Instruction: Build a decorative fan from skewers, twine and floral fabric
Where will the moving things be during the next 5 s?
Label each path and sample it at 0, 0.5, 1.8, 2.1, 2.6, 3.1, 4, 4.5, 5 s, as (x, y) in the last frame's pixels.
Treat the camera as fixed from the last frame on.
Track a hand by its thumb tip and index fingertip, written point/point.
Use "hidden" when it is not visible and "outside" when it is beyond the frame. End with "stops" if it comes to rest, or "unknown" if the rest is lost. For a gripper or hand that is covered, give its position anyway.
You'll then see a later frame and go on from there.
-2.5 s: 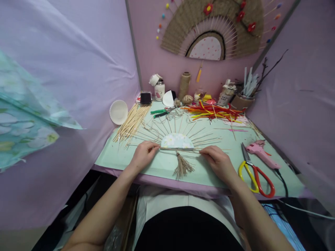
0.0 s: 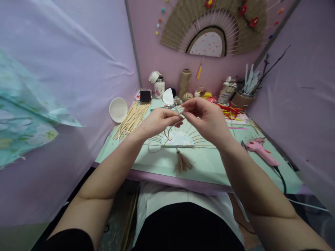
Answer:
length of jute twine: (179, 116) (180, 116) (195, 124) (194, 128) (180, 146) stops
left hand: (182, 118)/(182, 123) (183, 117)/(181, 123) (192, 129)/(188, 138) (183, 129)/(182, 136) (166, 148)/(168, 149) (163, 147)/(163, 149) stops
right hand: (185, 113)/(182, 108) (182, 101)/(185, 96) (207, 109)/(209, 110) (207, 119)/(209, 118) (196, 149)/(192, 151) (196, 149)/(192, 151) (196, 147)/(194, 149) stops

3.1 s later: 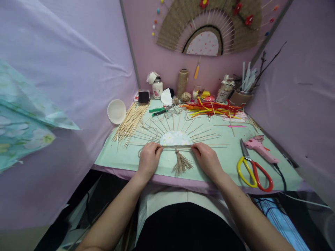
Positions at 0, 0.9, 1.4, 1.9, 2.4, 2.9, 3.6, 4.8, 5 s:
skewer fan with floral fabric and tassel: (175, 138) (175, 138) (175, 138) (175, 138) (176, 137) (178, 126) (180, 109) (185, 103) (186, 102)
length of jute twine: (176, 146) (177, 146) (177, 146) (177, 146) (177, 145) (179, 128) (179, 107) (186, 93) (186, 91)
left hand: (162, 147)/(162, 149) (161, 146)/(162, 149) (160, 146)/(160, 149) (160, 146)/(160, 148) (159, 145)/(160, 146) (160, 128)/(159, 127) (160, 107)/(158, 105) (158, 92)/(160, 92) (158, 90)/(161, 92)
right hand: (195, 148)/(192, 151) (195, 147)/(193, 149) (195, 146)/(194, 148) (195, 146)/(194, 148) (195, 145)/(195, 147) (198, 129)/(198, 128) (200, 110)/(196, 113) (213, 91)/(210, 95) (213, 91)/(211, 95)

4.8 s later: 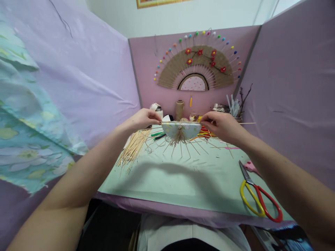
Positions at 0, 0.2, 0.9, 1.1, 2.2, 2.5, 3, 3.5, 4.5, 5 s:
skewer fan with floral fabric and tassel: (181, 131) (182, 131) (182, 131) (182, 131) (185, 130) (185, 132) (186, 132) (186, 133) (185, 133) (188, 135)
length of jute twine: (181, 123) (181, 122) (187, 123) (188, 123) (195, 122) (200, 123) (201, 122) (201, 122) (201, 123) (203, 124)
left hand: (159, 123)/(161, 123) (160, 122)/(162, 122) (174, 121)/(175, 121) (176, 121)/(177, 123) (188, 121)/(189, 118) (197, 124)/(197, 124) (195, 122)/(196, 123) (195, 123)/(197, 125) (194, 121)/(199, 123) (196, 128)/(200, 127)

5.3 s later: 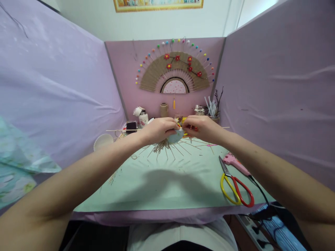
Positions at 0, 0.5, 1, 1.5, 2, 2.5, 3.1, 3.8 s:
skewer fan with floral fabric and tassel: (168, 139) (171, 140) (170, 140) (170, 139) (168, 141) (169, 142) (168, 144) (164, 147)
length of jute twine: (181, 128) (183, 130) (183, 130) (180, 132) (177, 135) (176, 135) (169, 139) hidden
left hand: (176, 131)/(178, 131) (178, 134)/(181, 134) (178, 132)/(182, 132) (167, 140)/(176, 132) (165, 134)/(169, 137) (159, 135)/(164, 139) (147, 142)/(150, 140) (153, 155)/(150, 150)
right hand: (185, 128)/(185, 131) (187, 130)/(186, 133) (187, 131)/(184, 132) (188, 133)/(187, 135) (189, 136)/(187, 139) (190, 136)/(188, 139) (193, 140)/(192, 142) (266, 153)/(265, 152)

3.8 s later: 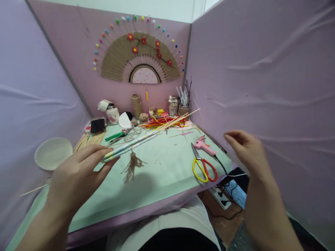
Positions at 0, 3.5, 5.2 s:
skewer fan with floral fabric and tassel: (131, 146) (143, 158) (143, 159)
left hand: (116, 157)/(113, 151) (124, 170)/(124, 165) (123, 171)/(124, 165)

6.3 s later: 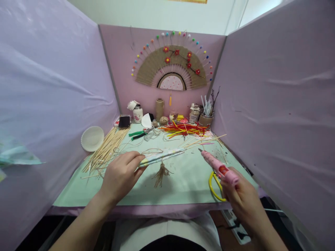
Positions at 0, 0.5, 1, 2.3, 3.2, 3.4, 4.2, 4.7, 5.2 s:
skewer fan with floral fabric and tassel: (161, 156) (159, 146) (169, 159) (168, 143) (167, 145) (167, 145) (164, 145) stops
length of jute twine: (153, 150) (153, 141) (162, 150) (168, 134) (168, 137) stops
pink hot glue gun: (218, 167) (228, 164) (230, 167) hidden hidden hidden hidden hidden hidden
left hand: (144, 163)/(145, 158) (146, 153)/(143, 151) (150, 160)/(151, 156) (151, 145)/(147, 146) (151, 145)/(145, 146) stops
right hand: (221, 174)/(222, 183) (228, 167)/(233, 167) (191, 142)/(184, 136) (194, 134)/(192, 138) (192, 136)/(191, 140) (191, 136)/(191, 140) (195, 137)/(188, 137) (191, 138)/(189, 142) (193, 137)/(188, 137)

